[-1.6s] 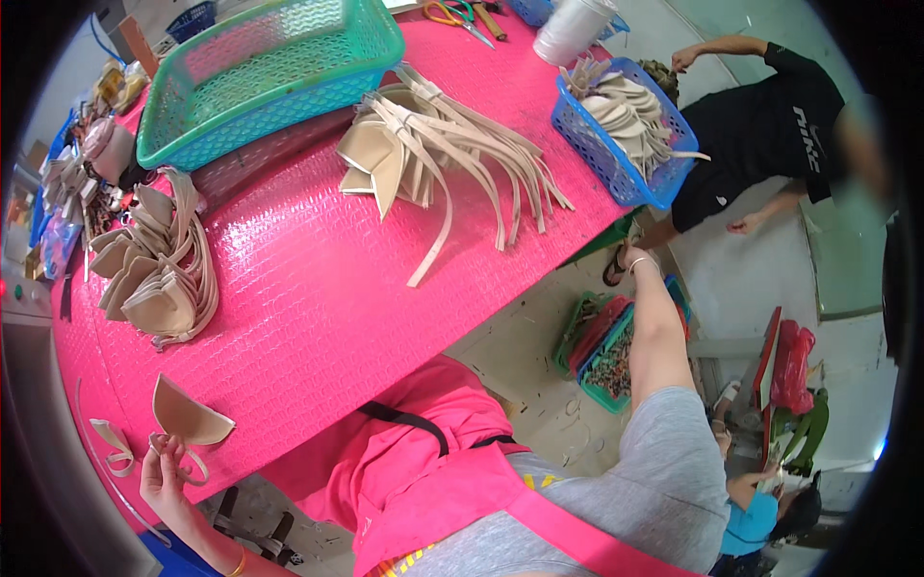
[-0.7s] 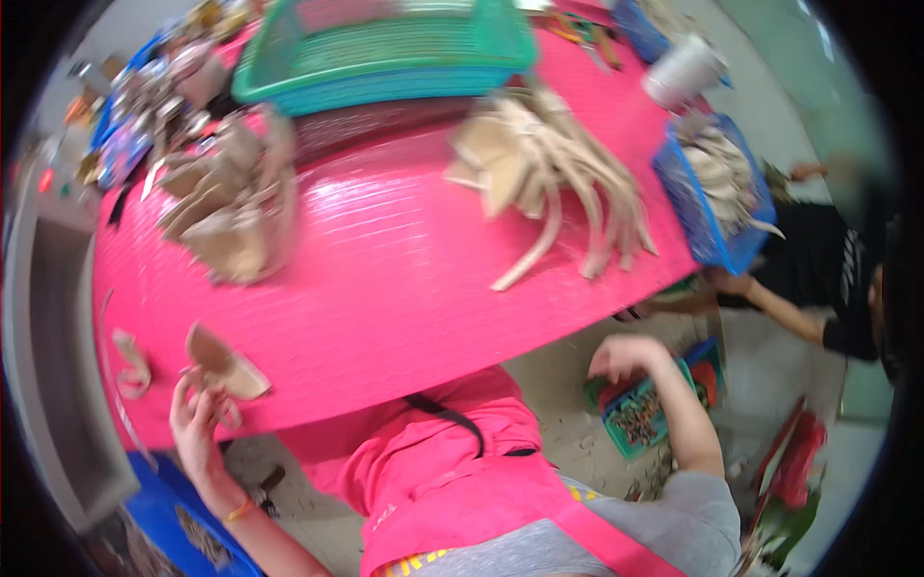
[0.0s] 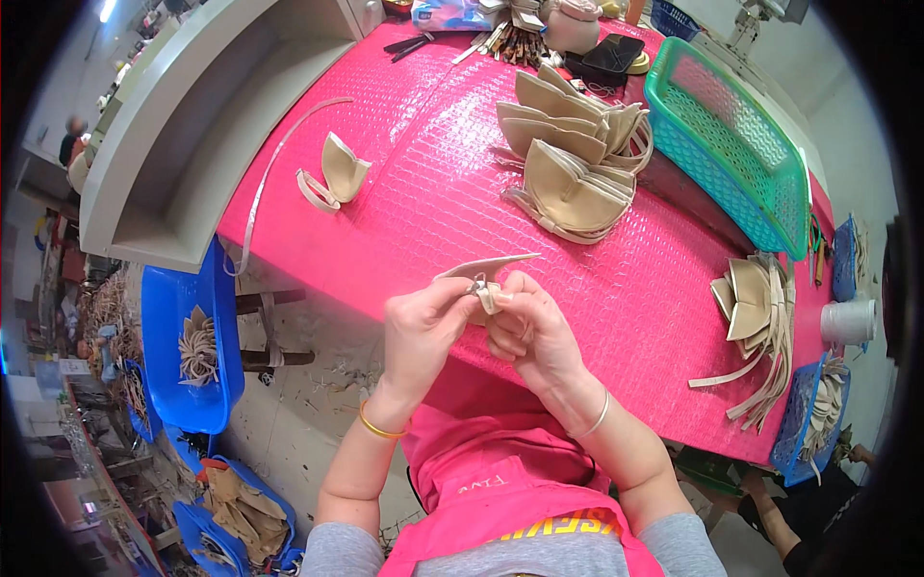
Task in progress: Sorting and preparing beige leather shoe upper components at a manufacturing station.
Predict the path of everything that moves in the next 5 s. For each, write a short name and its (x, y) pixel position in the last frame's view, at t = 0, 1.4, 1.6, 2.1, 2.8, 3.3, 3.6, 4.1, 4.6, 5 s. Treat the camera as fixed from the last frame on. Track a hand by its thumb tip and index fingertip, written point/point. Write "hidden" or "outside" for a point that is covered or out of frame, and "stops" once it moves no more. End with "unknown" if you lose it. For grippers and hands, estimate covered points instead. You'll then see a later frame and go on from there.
beige leather heel piece with strap: (484, 277) (366, 193) (324, 161) (319, 141) stops
beige leather heel piece with strap: (339, 170) (380, 160) (342, 122) hidden hidden hidden hidden hidden hidden hidden
beige leather heel piece with strap: (567, 195) (567, 195) (567, 195) (572, 194) (536, 180) (488, 155) (460, 174) (498, 232) (460, 222) (459, 226)
left hand: (471, 297)/(472, 288) (330, 198)/(318, 183) (324, 177)/(289, 163) (348, 170)/(328, 149) (501, 205)/(512, 210) (442, 181)/(446, 171) (390, 186)/(383, 167) (405, 181)/(408, 168) (411, 196)/(414, 184) (403, 199)/(410, 192)
right hand: (502, 289)/(515, 307) (355, 151)/(358, 144) (357, 115)/(354, 121) (588, 242)/(589, 233) (544, 243)/(540, 224) (531, 244)/(534, 238) (532, 347)/(526, 330) (540, 370)/(534, 353) (726, 479)/(728, 466) (672, 477)/(666, 486)

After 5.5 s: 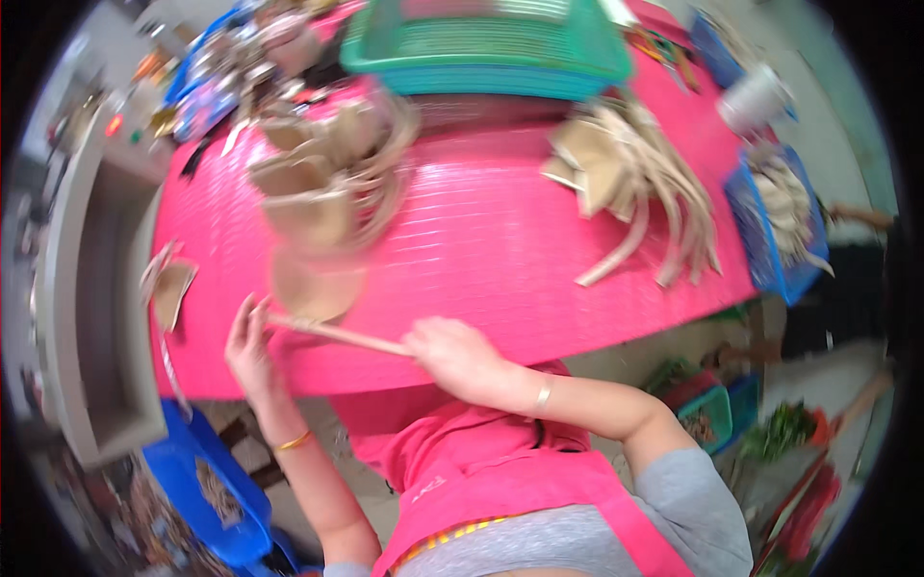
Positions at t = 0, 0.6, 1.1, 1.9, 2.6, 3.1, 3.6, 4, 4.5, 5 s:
beige leather heel piece with strap: (315, 286) (308, 296) (298, 310) (298, 307) (310, 297) (279, 327) (275, 334) (271, 340) (270, 354) (258, 360)
left hand: (254, 309)/(249, 295) (264, 306)/(261, 296) (270, 330)/(271, 313) (276, 348)/(275, 320) (277, 332)/(284, 310) (291, 340)/(306, 324) (283, 353)/(307, 332) (277, 358)/(302, 337) (297, 379)/(303, 362) (281, 386)/(249, 368)
right hand: (418, 360)/(414, 348) (486, 350)/(476, 341) (314, 352)/(308, 350) (288, 346)/(286, 347) (288, 339)/(283, 334) (310, 347)/(297, 327) (344, 377)/(319, 380) (340, 384)/(312, 385) (272, 344)/(274, 344) (274, 379)/(287, 383)

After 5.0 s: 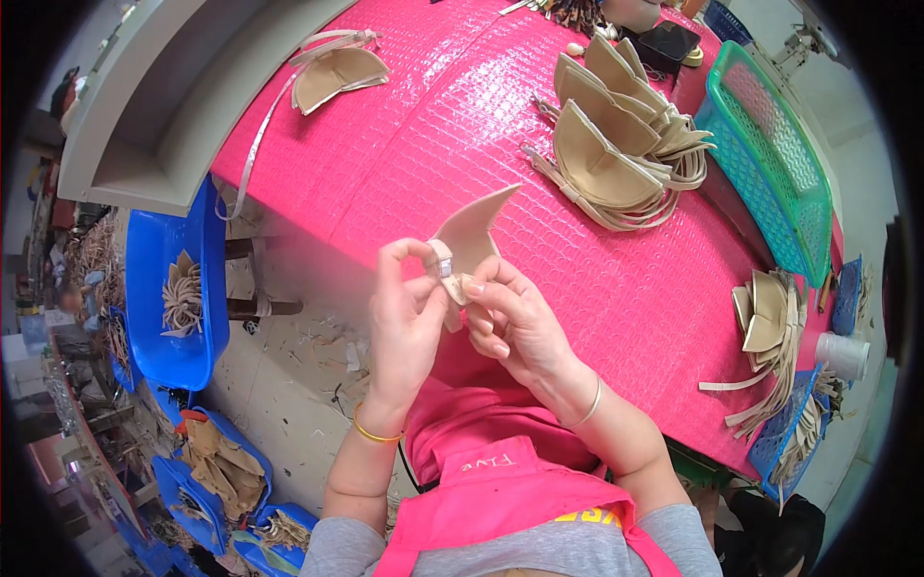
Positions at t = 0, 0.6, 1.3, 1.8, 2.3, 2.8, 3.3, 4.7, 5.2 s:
beige leather heel piece with strap: (468, 242) (452, 252) (388, 174) (336, 85) stops
beige leather heel piece with strap: (602, 166) (602, 166) (602, 166) (604, 167) (593, 183) (494, 175) (511, 198) (496, 196) (515, 192)
left hand: (448, 283)/(417, 231) (442, 287)/(451, 280) (324, 183)/(308, 153) (482, 229)/(485, 211) (507, 146)/(506, 147) (413, 144)/(411, 144) (440, 185)/(442, 181) (452, 237)/(464, 210) (451, 232)/(456, 201)
right hand: (476, 279)/(480, 292) (451, 274)/(456, 282) (437, 135)/(435, 126) (627, 198)/(634, 176) (609, 266)/(614, 261) (558, 322)/(561, 303) (475, 238)/(467, 228) (475, 236)/(462, 237) (478, 238)/(468, 232)

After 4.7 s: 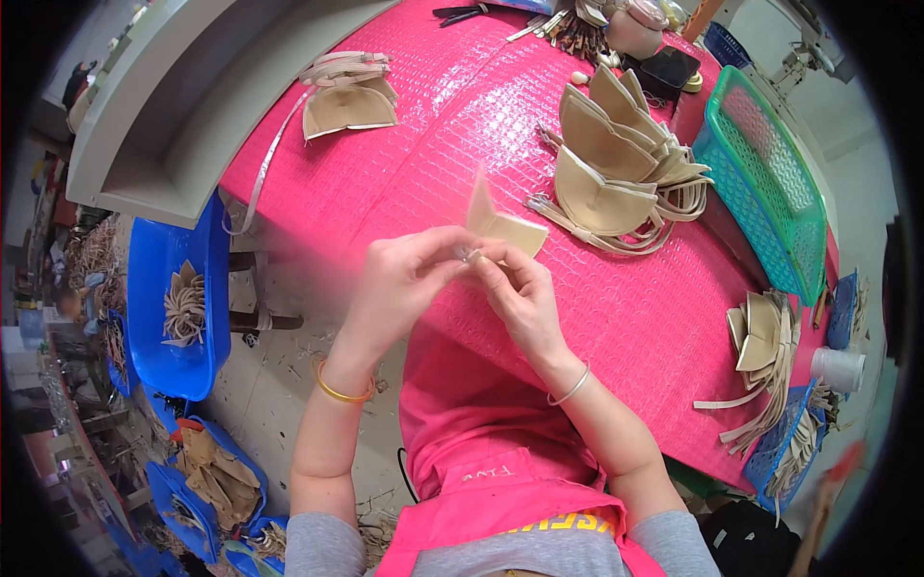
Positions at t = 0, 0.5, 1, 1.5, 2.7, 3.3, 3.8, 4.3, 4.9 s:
beige leather heel piece with strap: (501, 225) (519, 222) (531, 222) (511, 234) (505, 243) (499, 254) (490, 258) (481, 265) (356, 123)
left hand: (458, 264)/(471, 239) (459, 260)/(463, 230) (463, 263)/(475, 233) (462, 259)/(474, 228) (479, 265)/(505, 263) (477, 289)/(480, 272) (472, 291)/(474, 271) (452, 261)/(455, 244) (492, 270)/(513, 269)
right hand: (480, 263)/(468, 264) (484, 266)/(475, 260) (490, 268)/(484, 259) (484, 294)/(482, 261) (516, 340)/(505, 326) (514, 281)/(500, 282) (506, 276)/(515, 292) (505, 201)/(503, 184) (611, 248)/(617, 235)

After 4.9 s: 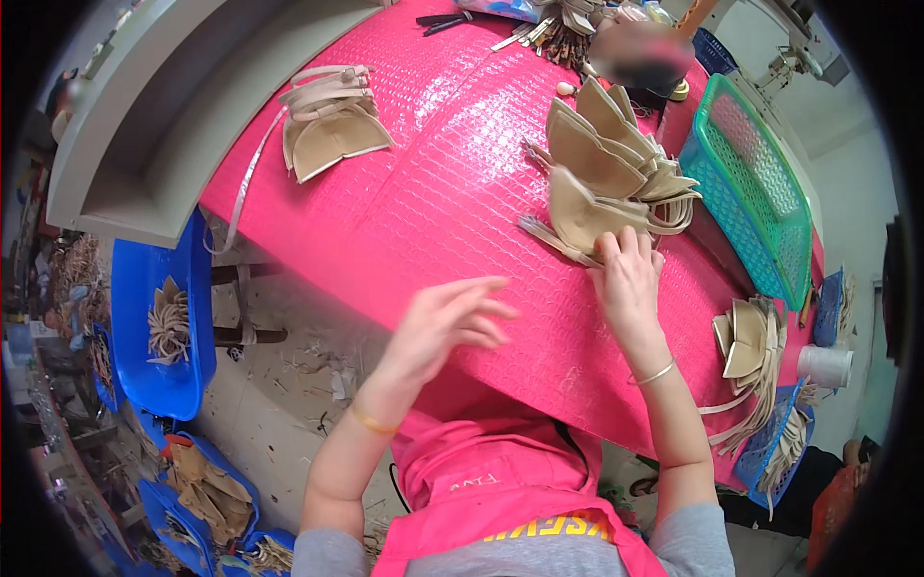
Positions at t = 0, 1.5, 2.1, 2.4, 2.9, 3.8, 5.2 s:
beige leather heel piece with strap: (589, 219) (490, 252) (493, 278) (487, 273) (492, 280) (489, 286) (359, 151)
left hand: (480, 290)/(501, 287) (433, 249)/(438, 226) (464, 288)/(476, 277) (457, 284)/(478, 279) (458, 287)/(479, 290) (461, 307)/(464, 277) (385, 257)/(387, 227)
right hand: (600, 263)/(605, 250) (456, 262)/(449, 261) (500, 284)/(506, 253) (490, 342)/(481, 332) (490, 359)/(482, 351) (497, 305)/(491, 315) (490, 206)/(491, 192)

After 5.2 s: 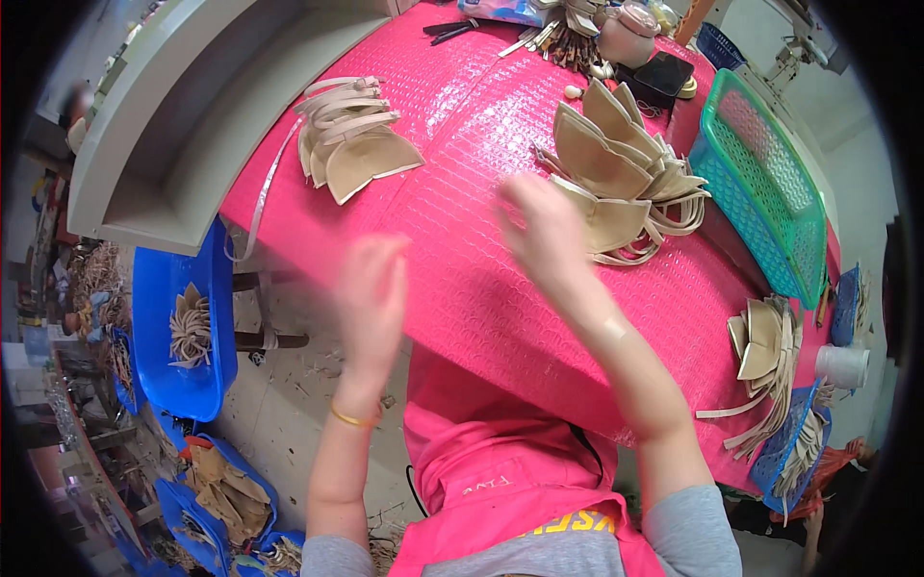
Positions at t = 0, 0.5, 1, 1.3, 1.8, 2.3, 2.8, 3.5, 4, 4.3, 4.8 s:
beige leather heel piece with strap: (606, 219) (600, 254) (505, 280) (510, 278) (512, 278) (482, 270) (486, 272) (485, 275) (512, 285) stops
left hand: (399, 264)/(400, 234) (549, 233)/(550, 224) (432, 226)/(446, 218) (430, 252)/(445, 238) (444, 274)/(443, 243) (476, 288)/(486, 278) (476, 293)/(501, 287) (489, 302)/(510, 291) (493, 321)/(503, 303) (484, 315)/(488, 289) (486, 315)/(490, 293)
right hand: (502, 211)/(503, 197) (584, 294)/(592, 286) (523, 422)/(509, 406) (460, 303)/(452, 297) (461, 281)/(449, 282) (493, 316)/(484, 302) (518, 347)/(501, 333) (521, 378)/(506, 366) (529, 292)/(515, 291) (524, 302)/(512, 298) (521, 307)/(525, 322)

